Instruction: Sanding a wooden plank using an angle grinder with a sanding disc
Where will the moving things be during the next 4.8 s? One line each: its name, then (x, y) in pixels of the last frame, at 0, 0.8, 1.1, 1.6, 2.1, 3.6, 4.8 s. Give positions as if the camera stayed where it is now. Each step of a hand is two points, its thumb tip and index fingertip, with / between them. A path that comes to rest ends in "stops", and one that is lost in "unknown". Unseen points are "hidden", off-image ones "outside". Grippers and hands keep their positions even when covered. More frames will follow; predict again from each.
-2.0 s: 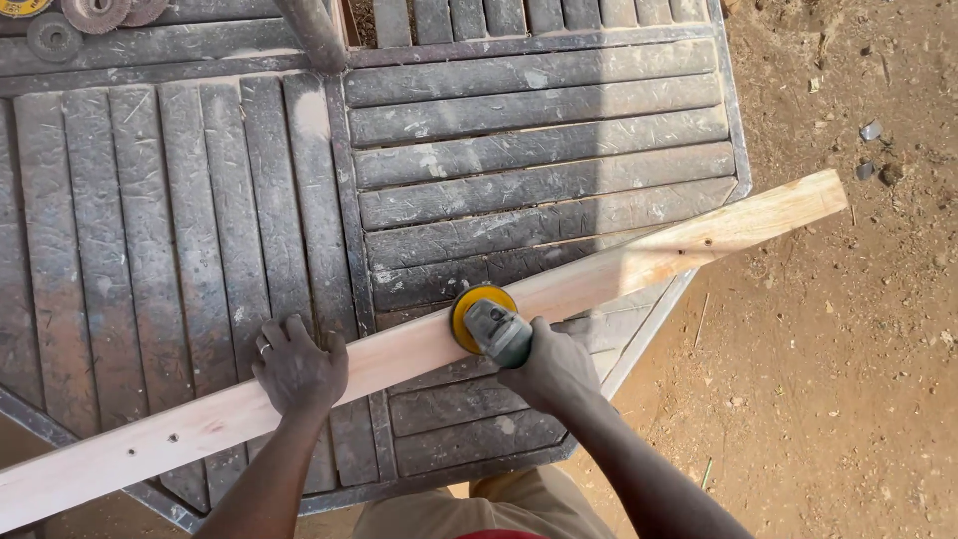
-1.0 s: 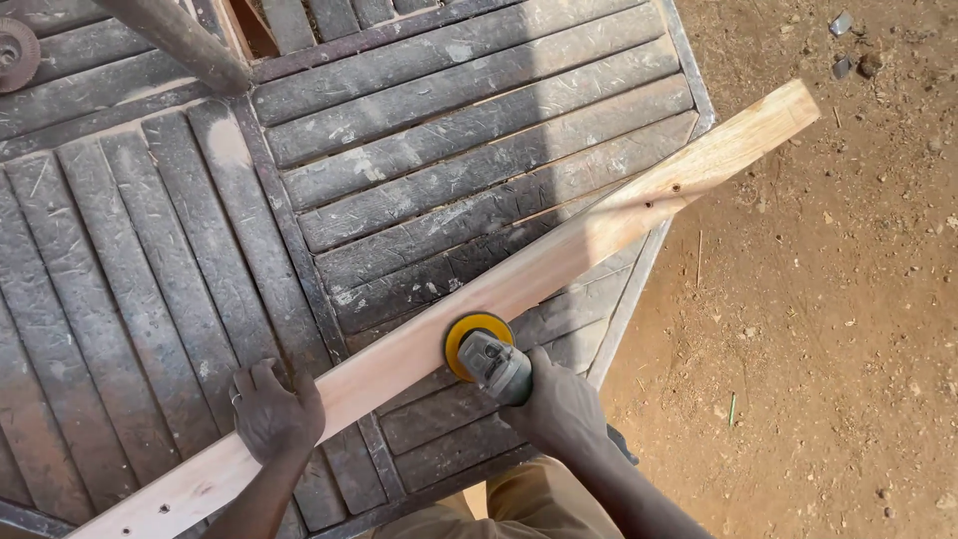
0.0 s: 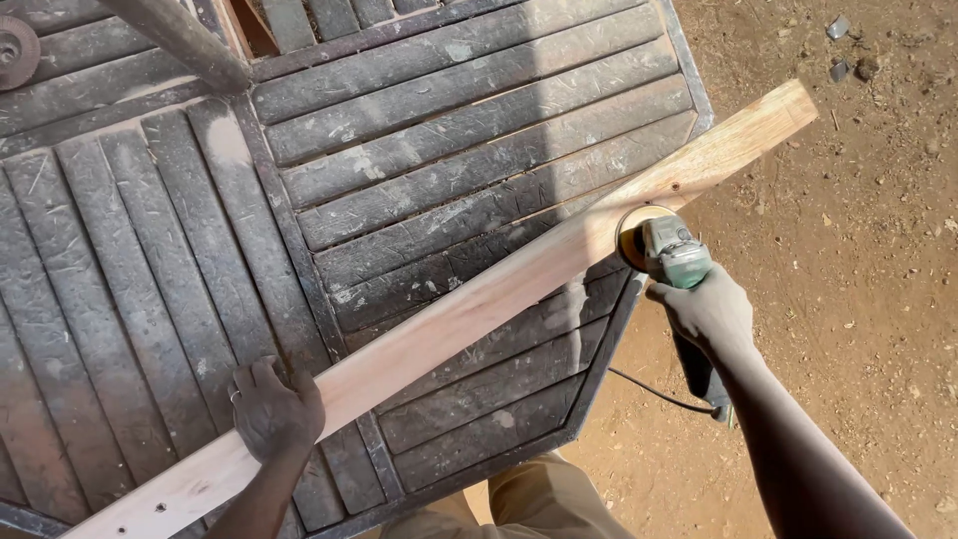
angle grinder with yellow sanding disc: (681, 264) (678, 237) (564, 295) (634, 261) (464, 402) (577, 495) (392, 409)
long pale wooden plank: (416, 344) (413, 350) (409, 349) (403, 353) (393, 361) (244, 447) (260, 447)
left hand: (299, 371)/(272, 364) (298, 372)/(272, 366) (291, 374)/(271, 376) (288, 380)/(278, 363) (281, 378)/(272, 367) outside/(100, 516) (207, 424)/(162, 405)
right hand: (647, 288)/(679, 282) (645, 262)/(678, 257) (548, 333)/(589, 298) (609, 297)/(646, 285) (474, 427)/(492, 398) (530, 511)/(554, 517) (399, 447)/(420, 403)

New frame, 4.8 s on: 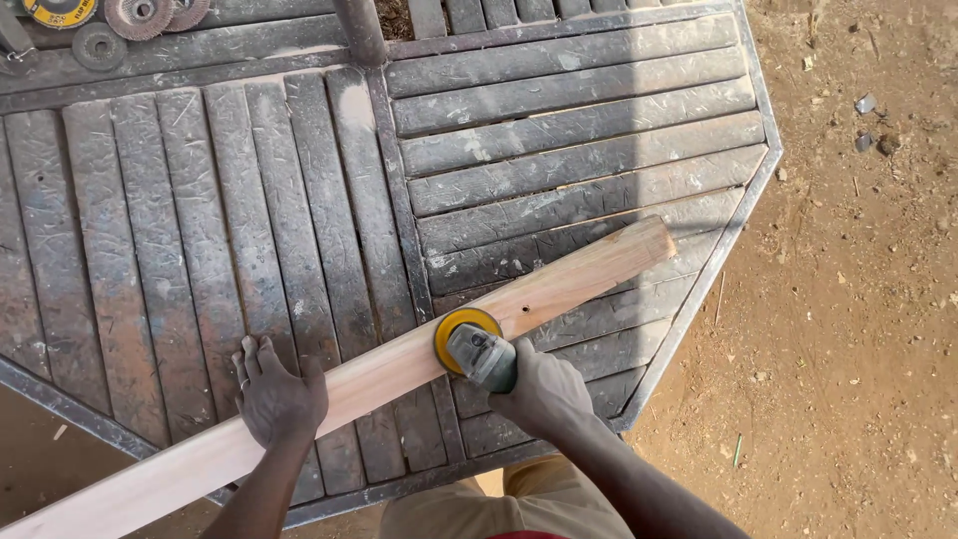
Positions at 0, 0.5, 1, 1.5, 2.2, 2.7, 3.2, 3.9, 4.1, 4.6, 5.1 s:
angle grinder with yellow sanding disc: (491, 364) (626, 288) (642, 274) (509, 363) (592, 354) (649, 331) (506, 387) (550, 341) (652, 290) (717, 289) (709, 260)
long pale wooden plank: (344, 392) (354, 390) (356, 390) (357, 388) (356, 388) (354, 388) (355, 384) (357, 389) (360, 388) stops
right hand: (498, 397)/(515, 362) (614, 322)/(640, 306) (627, 311)/(651, 293) (517, 390)/(535, 361) (584, 391)/(616, 368) (625, 365)/(660, 349) (510, 426)/(536, 387) (562, 378)/(580, 346) (638, 327)/(656, 305) (690, 317)/(711, 312) (680, 287)/(695, 295)

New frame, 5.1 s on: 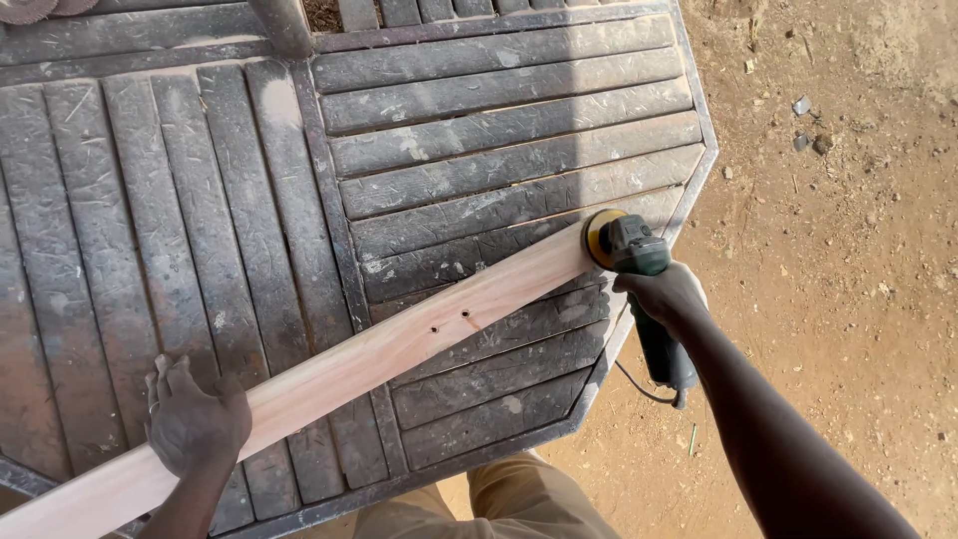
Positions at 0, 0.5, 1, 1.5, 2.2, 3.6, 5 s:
angle grinder with yellow sanding disc: (642, 260) (605, 269) (564, 267) (589, 281) (643, 208) (626, 223) (656, 350)
long pale wooden plank: (293, 397) (290, 398) (290, 398) (290, 397) (277, 407) (290, 400) (271, 394)
left hand: (223, 371)/(183, 361) (224, 377)/(182, 361) (220, 379)/(180, 362) (217, 385)/(186, 359) (202, 380)/(174, 367) (284, 442)/(245, 395) (295, 423)/(269, 373)
right hand: (615, 288)/(630, 296) (588, 305)/(602, 308) (551, 311)/(570, 297) (568, 318)/(602, 303) (624, 237)/(644, 233) (612, 251)/(627, 240) (628, 383)/(640, 372)

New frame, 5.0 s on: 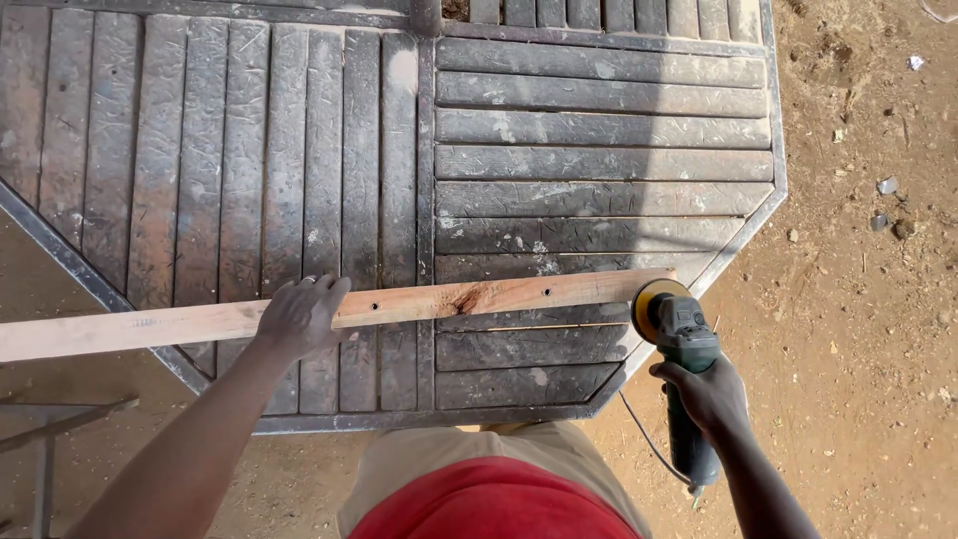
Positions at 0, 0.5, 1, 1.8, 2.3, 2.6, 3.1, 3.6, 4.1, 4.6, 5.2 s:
angle grinder with yellow sanding disc: (689, 347) (617, 332) (656, 313) (695, 329) (582, 342) (706, 345) (585, 318) (722, 341) (719, 321) (604, 314) (734, 350)
long pale wooden plank: (337, 310) (335, 314) (343, 310) (366, 308) (376, 306) (374, 306) (385, 307) stops
left hand: (349, 341)/(340, 292) (406, 334)/(399, 291) (407, 330)/(396, 290) (399, 332)/(394, 290) stops
right hand: (656, 370)/(669, 366) (586, 360)/(618, 350) (628, 341)/(648, 344) (660, 350)/(680, 355) (559, 368)/(592, 357) (667, 362)/(694, 365) (563, 348)/(597, 334) (685, 362)/(706, 369) (684, 346)/(698, 350) (588, 348)/(614, 326) (696, 361)/(725, 371)

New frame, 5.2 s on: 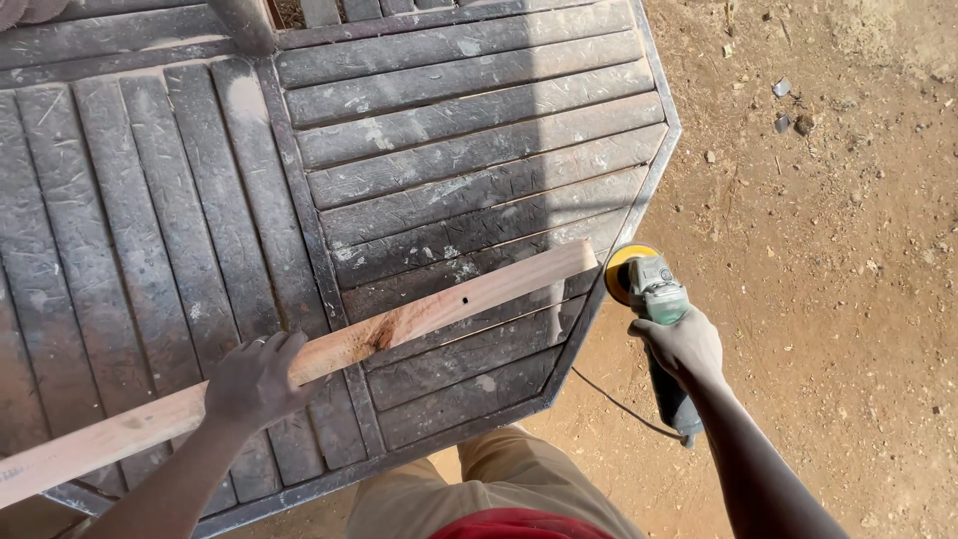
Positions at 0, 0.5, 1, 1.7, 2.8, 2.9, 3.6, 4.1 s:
angle grinder with yellow sanding disc: (662, 305) (567, 322) (620, 294) (650, 283) (293, 411) (262, 419) (301, 423) (440, 364)
long pale wooden plank: (302, 364) (308, 359) (304, 359) (283, 367) (175, 411) (174, 408) (158, 414) (151, 418)
left hand: (321, 387)/(302, 344) (320, 387)/(295, 341) (322, 385)/(298, 343) (310, 383)/(298, 343) (145, 450)/(130, 388) (147, 449)/(132, 389) (146, 447)/(132, 398) (144, 451)/(129, 401)
right hand: (629, 327)/(660, 326) (548, 355)/(579, 333) (591, 324)/(621, 312) (620, 314)/(653, 307) (281, 456)/(329, 415) (262, 463)/(310, 418) (277, 473)/(332, 428) (408, 408)/(451, 390)

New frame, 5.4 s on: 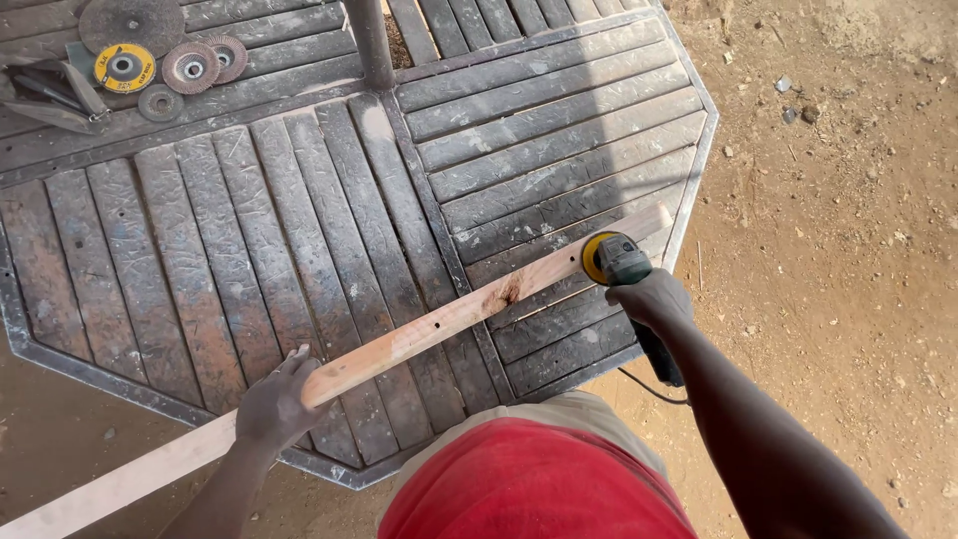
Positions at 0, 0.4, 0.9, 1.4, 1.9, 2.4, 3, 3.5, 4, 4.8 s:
angle grinder with yellow sanding disc: (626, 268) (485, 323) (520, 304) (594, 278) (479, 350) (621, 279) (667, 270) (629, 266) (592, 274) (686, 209)
long pale wooden plank: (337, 376) (336, 374) (327, 379) (334, 378) (339, 374) (348, 371) (360, 360) (391, 345) (400, 339) (367, 360)
left hand: (330, 405)/(315, 362) (328, 402)/(312, 368) (330, 402)/(318, 362) (329, 404)/(320, 363) (327, 407)/(312, 366) (329, 406)/(312, 367) (331, 407)/(304, 347) (426, 373)/(398, 308) (425, 379)/(399, 310) (437, 366)/(403, 298)
right hand: (609, 301)/(634, 296) (491, 357)/(510, 329) (514, 342)/(539, 320) (576, 312)/(602, 299) (477, 392)/(502, 361) (600, 311)/(619, 310) (645, 297)/(655, 298) (619, 295)/(635, 289) (592, 308)/(606, 289) (671, 239)/(689, 230)

